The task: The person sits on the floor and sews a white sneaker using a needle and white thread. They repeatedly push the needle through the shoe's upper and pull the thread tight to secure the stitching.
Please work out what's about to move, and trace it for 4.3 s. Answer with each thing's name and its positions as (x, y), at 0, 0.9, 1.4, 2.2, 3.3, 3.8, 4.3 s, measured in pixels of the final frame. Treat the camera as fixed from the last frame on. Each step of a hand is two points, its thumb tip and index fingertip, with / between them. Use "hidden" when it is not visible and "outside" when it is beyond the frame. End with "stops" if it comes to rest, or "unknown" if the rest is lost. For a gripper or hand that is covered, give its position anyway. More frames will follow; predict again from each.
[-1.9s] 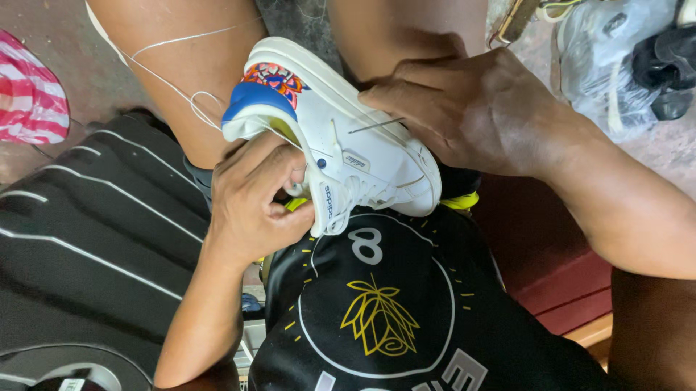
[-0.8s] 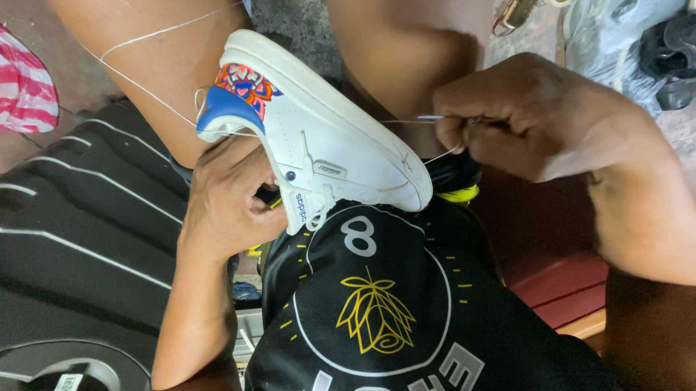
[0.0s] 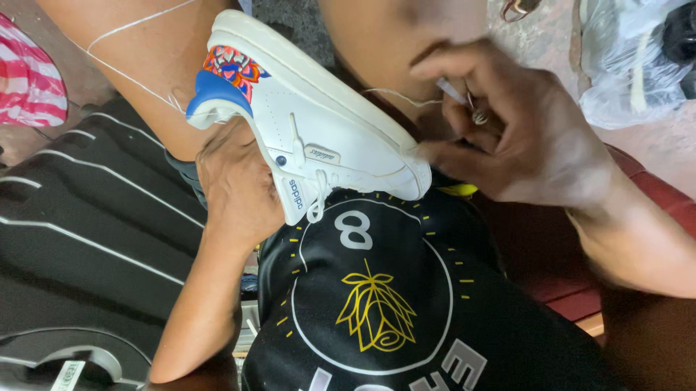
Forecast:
stitching awl with brass-colored handle: (462, 100) (373, 128) (456, 67) (502, 75) (399, 164) (403, 151) hidden
white thread: (408, 99) (121, 93) (156, 162) (440, 94) (399, 128) stops
left hand: (316, 160)/(296, 139) (284, 179)/(252, 187) (108, 176)/(120, 173) (301, 178)/(317, 149) (312, 193)/(329, 156) (325, 193)/(345, 133) (334, 195)/(345, 134)
right hand: (438, 156)/(435, 114) (345, 125)/(384, 134) (435, 94)/(441, 136) (474, 120)/(460, 96) (453, 197)/(418, 156) (462, 181)/(421, 150) (423, 161)/(426, 152)

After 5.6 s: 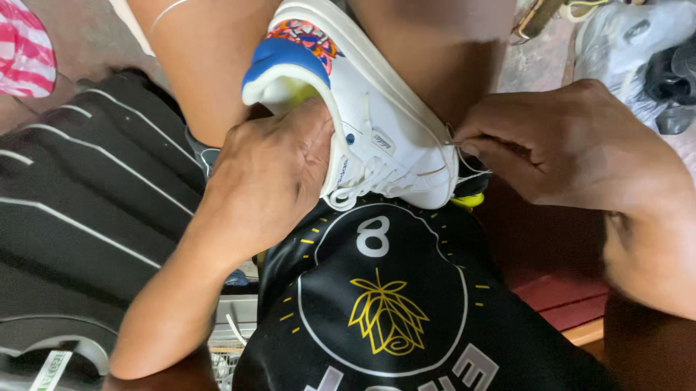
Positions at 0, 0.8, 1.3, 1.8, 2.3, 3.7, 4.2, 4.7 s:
white sneaker with blue patterned heel: (359, 114) (356, 114) (347, 115) (351, 112) (357, 117) (342, 95) stops
stitching awl with brass-colored handle: (459, 142) hidden hidden (475, 151) (485, 150) hidden (460, 164) hidden
white thread: (470, 168) (450, 133) (448, 127) (472, 131) (461, 144) (509, 161) (449, 169) (492, 120)
left hand: (331, 125)/(328, 124) (361, 154)/(360, 129) (352, 148)/(350, 134) (357, 150)/(356, 133) (291, 147)/(295, 123) (462, 181)/(495, 68) (461, 207)/(508, 65) (465, 214)/(498, 50)
right hand: (475, 154)/(469, 135) (462, 159)/(471, 144) (464, 161)/(467, 157) (465, 168)/(532, 131) (485, 163)/(529, 159) (531, 149)/(526, 154) (446, 175)/(443, 156) (566, 65)/(581, 60)

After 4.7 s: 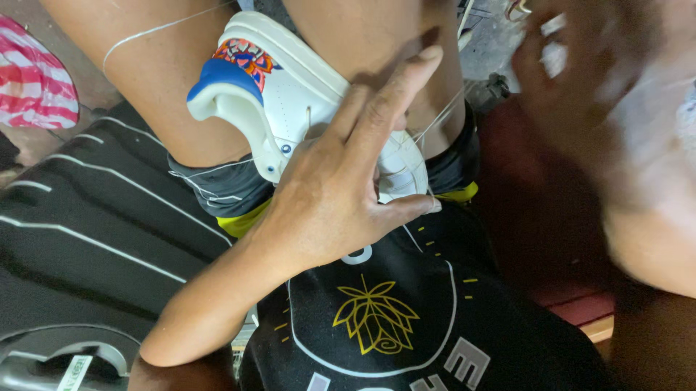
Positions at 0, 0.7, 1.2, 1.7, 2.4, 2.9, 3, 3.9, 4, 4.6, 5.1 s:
white sneaker with blue patterned heel: (299, 109) (295, 112) (316, 124) (320, 122) (315, 129) (317, 131) (316, 130) (309, 129) (310, 129) (315, 134) (329, 137)
stitching awl with brass-colored handle: hidden hidden (476, 162) (439, 146) (432, 156) hidden hidden hidden hidden hidden (569, 3)
white thread: (437, 119) (429, 113) (446, 128) (210, 133) (423, 128) (425, 113) (432, 118) (171, 139) (174, 141) (184, 155) (456, 107)
left hand: (435, 214)/(419, 53) (437, 223)/(416, 57) (261, 178)/(241, 178) (48, 174)/(48, 186) (278, 172)/(270, 158) (282, 159)/(274, 165) (285, 154)/(270, 168) (306, 175)/(284, 154) (303, 177)/(280, 166) (283, 171)/(251, 188) (318, 207)/(321, 139)
right hand: (526, 48)/(538, 42) (458, 179)/(440, 144) (451, 184)/(461, 112) (392, 177)/(412, 112) (385, 186)/(397, 122) (414, 211)/(410, 112) (450, 213)/(432, 113) (420, 146)/(427, 169) (378, 157)/(397, 172) (354, 129)/(387, 144) (536, 42)/(515, 67)

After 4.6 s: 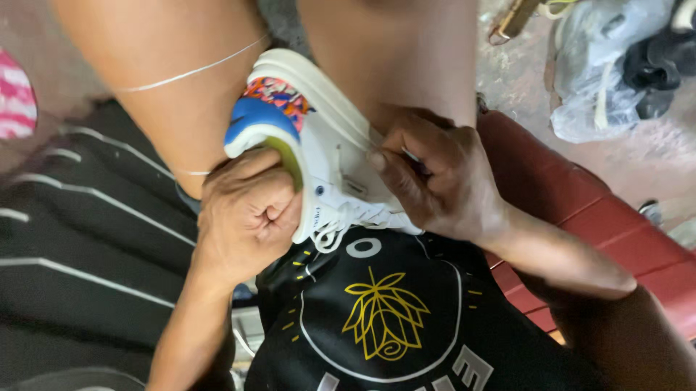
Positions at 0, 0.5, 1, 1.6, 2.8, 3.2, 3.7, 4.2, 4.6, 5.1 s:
white sneaker with blue patterned heel: (328, 152) (347, 157) (324, 143) (321, 148) (332, 150) (336, 145) (345, 151) (325, 134) (342, 147) (352, 137)
stitching awl with brass-colored handle: hidden (566, 53) (497, 125) (436, 187) (437, 180) (438, 179) (470, 184) (508, 191) stops
white thread: (196, 172) (462, 131) (417, 115) (417, 115) (417, 115) (417, 115) (417, 115) (236, 170) (289, 181) (222, 159)
left hand: (300, 188)/(270, 205) (343, 225)/(343, 160) (331, 192)/(338, 168) (332, 188)/(340, 166) (349, 194)/(357, 164) (360, 201)/(368, 166) (357, 195)/(363, 162) (164, 169)/(174, 177) (291, 188)/(268, 182) (302, 178)/(313, 173)
right hand: (376, 152)/(404, 166) (541, 83)/(519, 101) (536, 125)/(522, 118) (475, 198)/(449, 181) (486, 214)/(452, 179) (464, 203)/(449, 178) (455, 190)/(471, 190) (353, 225)/(304, 206) (392, 229)/(372, 221) (374, 240)/(364, 235)

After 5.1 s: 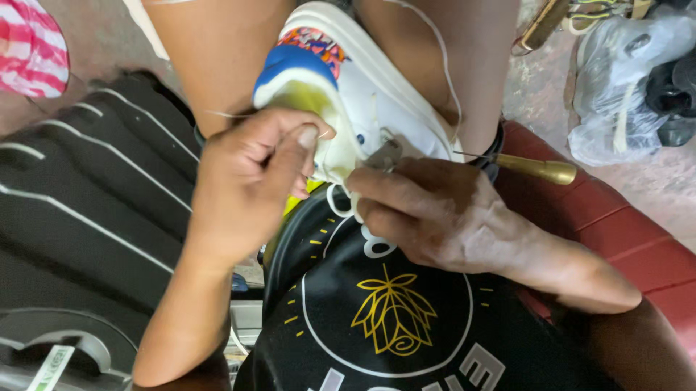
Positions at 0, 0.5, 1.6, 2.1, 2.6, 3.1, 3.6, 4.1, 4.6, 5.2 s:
white sneaker with blue patterned heel: (364, 103) (382, 110) (353, 121) (350, 125) (351, 118) (350, 124) (362, 122) (356, 101) (369, 83) (372, 94)
stitching awl with brass-colored handle: (524, 166) (524, 166) (452, 167) (454, 167) (456, 166) (459, 165) (468, 160) (478, 154) (488, 147) (533, 126)
white thread: (228, 114) (240, 119) (232, 122) (232, 127) (229, 121) (233, 127) (461, 159) (237, 127) (440, 153) (449, 149)
left hand: (308, 136)/(320, 135) (357, 163)/(360, 157) (364, 166)/(368, 144) (366, 169)/(371, 138) (359, 162)/(363, 146) (361, 170)/(371, 150) (348, 161)/(357, 139) (459, 202)/(461, 155) (400, 176)/(442, 120) (469, 167)/(470, 130)
right hand: (375, 215)/(366, 208) (369, 248)/(366, 226) (452, 174)/(465, 172) (449, 181)/(467, 174) (455, 176)/(470, 176) (460, 178)/(495, 173) (497, 175)/(558, 175) (480, 185)/(527, 174) (458, 178)/(466, 149) (480, 139)/(489, 147)

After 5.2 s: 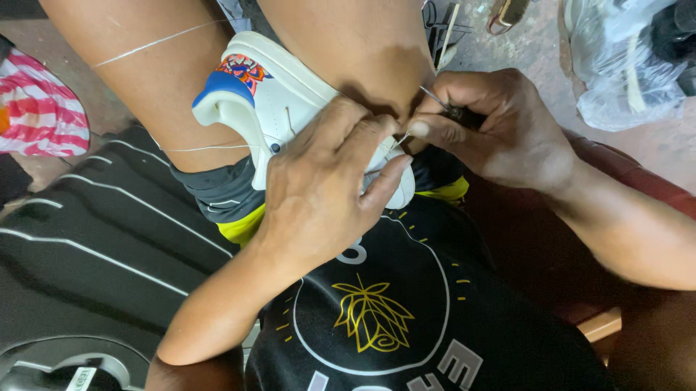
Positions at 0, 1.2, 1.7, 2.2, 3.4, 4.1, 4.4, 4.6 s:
white sneaker with blue patterned heel: (288, 106) (296, 104) (294, 106) (295, 103) (281, 123) (277, 114) (285, 110) (283, 112)
stitching awl with brass-colored handle: (448, 109) (431, 105) (425, 105) (425, 121) (377, 144) (440, 159) (405, 148) (386, 153)
white thread: (400, 141) (409, 131) (409, 135) (411, 139) (334, 208) (383, 162) (390, 153) (399, 183)
left hand: (401, 158)/(389, 123) (397, 141)/(395, 131) (403, 149)/(395, 131) (398, 142)/(395, 135) (319, 206)/(323, 194) (341, 173)/(360, 151) (403, 188)/(408, 93) (403, 200)/(392, 76)
right hand: (414, 129)/(428, 134) (425, 132)/(434, 143) (421, 134)/(425, 147) (421, 152)/(430, 157) (375, 152)/(364, 138) (434, 201)/(430, 187) (402, 185)/(416, 161) (403, 151)/(426, 144)

